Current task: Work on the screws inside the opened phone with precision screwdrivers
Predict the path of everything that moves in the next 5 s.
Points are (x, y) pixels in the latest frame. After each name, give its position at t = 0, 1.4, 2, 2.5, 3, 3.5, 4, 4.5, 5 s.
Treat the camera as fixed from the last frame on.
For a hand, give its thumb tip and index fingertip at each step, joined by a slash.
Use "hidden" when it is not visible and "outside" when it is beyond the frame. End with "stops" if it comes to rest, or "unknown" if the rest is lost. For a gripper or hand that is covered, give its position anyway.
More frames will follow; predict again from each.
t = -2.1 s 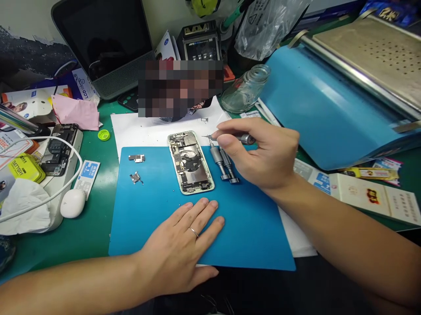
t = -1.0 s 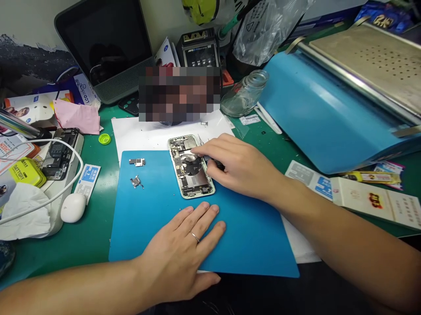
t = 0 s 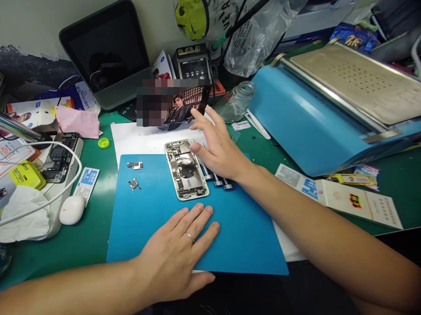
dark gray precision screwdriver: (225, 179) (225, 179) (225, 179) (225, 179) (225, 179) (225, 179) (225, 179) (225, 179) (219, 172)

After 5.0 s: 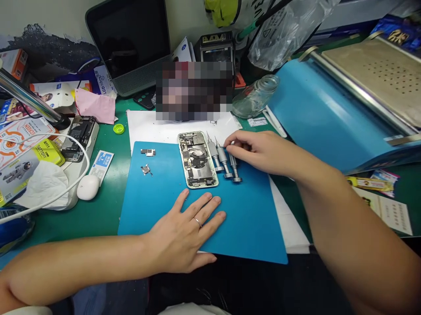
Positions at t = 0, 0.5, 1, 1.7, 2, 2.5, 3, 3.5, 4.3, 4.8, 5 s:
dark gray precision screwdriver: (232, 161) (259, 178) (254, 224) (219, 211) (264, 179) (251, 150) (246, 148) stops
left hand: (220, 260)/(226, 214) (219, 261)/(225, 215) (218, 276)/(229, 221) (215, 270)/(222, 225) (231, 263)/(216, 255) (210, 172)/(202, 161) (206, 174)/(204, 166) (204, 170)/(204, 164) (203, 170)/(202, 169) stops
right hand: (226, 149)/(224, 150) (251, 181)/(236, 170) (236, 235)/(230, 195) (205, 213)/(195, 204) (235, 179)/(246, 174) (242, 152)/(268, 125) (234, 147)/(252, 130) (230, 148)/(246, 133) (228, 151)/(246, 129) (228, 150)/(245, 127) (226, 152)/(244, 125)

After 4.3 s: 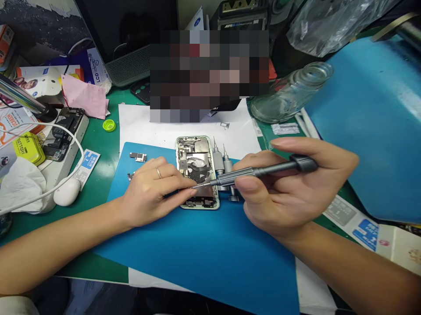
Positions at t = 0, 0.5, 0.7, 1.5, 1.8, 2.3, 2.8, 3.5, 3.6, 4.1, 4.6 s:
left hand: (197, 191)/(196, 188) (197, 191)/(196, 188) (198, 192)/(194, 191) (202, 195)/(192, 195) (199, 194)/(190, 196) (202, 196)/(191, 196) (201, 195)/(193, 196) (201, 193)/(193, 194) stops
right hand: (230, 179)/(263, 151) (230, 176)/(261, 149) (228, 177)/(260, 145) (225, 182)/(278, 132) (228, 183)/(283, 132) (220, 189)/(270, 136) (216, 191)/(283, 137) (225, 185)/(284, 140) (227, 184)/(287, 139) (229, 184)/(289, 142) (228, 185)/(286, 143)

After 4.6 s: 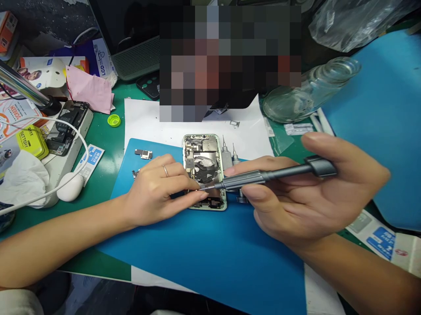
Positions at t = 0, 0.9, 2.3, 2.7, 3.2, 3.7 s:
dark gray precision screwdriver: (267, 176) (271, 171) (244, 196) (231, 198) (227, 196) (225, 201)
left hand: (208, 195)/(198, 193) (208, 194)/(199, 188) (207, 300)/(241, 259) (207, 295)/(240, 259) (207, 294)/(240, 259) unknown
right hand: (239, 187)/(316, 144) (234, 184)/(324, 139) (217, 197)/(260, 172) (218, 200)/(242, 184) (216, 201)/(236, 186) (226, 207)/(233, 194)

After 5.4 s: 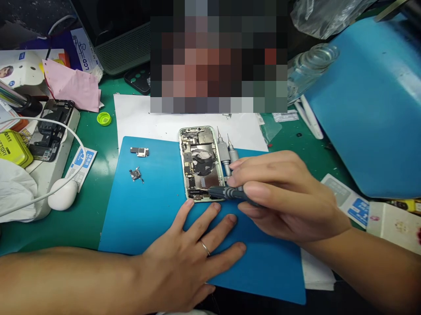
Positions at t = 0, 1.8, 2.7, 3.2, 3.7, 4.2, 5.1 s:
dark gray precision screwdriver: (236, 193) (217, 203) (263, 167) (263, 167) (261, 168) (258, 168) (253, 175)
right hand: (244, 199)/(245, 183) (212, 208)/(211, 217) (247, 170)/(329, 133) (237, 173)/(329, 134) (237, 175)/(321, 139) (234, 180)/(317, 138) (227, 183)/(307, 147)

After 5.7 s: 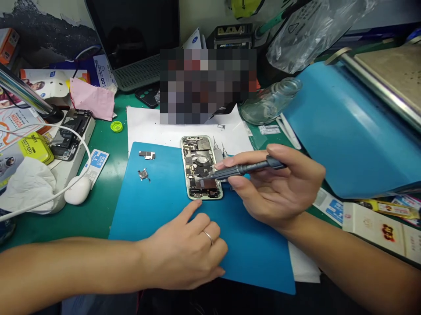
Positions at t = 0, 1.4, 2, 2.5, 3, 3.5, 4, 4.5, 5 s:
dark gray precision screwdriver: (241, 170) (213, 182) (212, 182) (211, 181) (210, 184) (206, 183) stops
left hand: (226, 272)/(214, 246) (220, 280)/(234, 231) stops
right hand: (224, 180)/(276, 150) (206, 187)/(221, 170) (204, 187)/(217, 171) (210, 187)/(213, 170) (209, 190)/(200, 183) (210, 189)/(199, 177) (206, 192)/(196, 182) (211, 190)/(196, 183) (204, 187)/(195, 183)

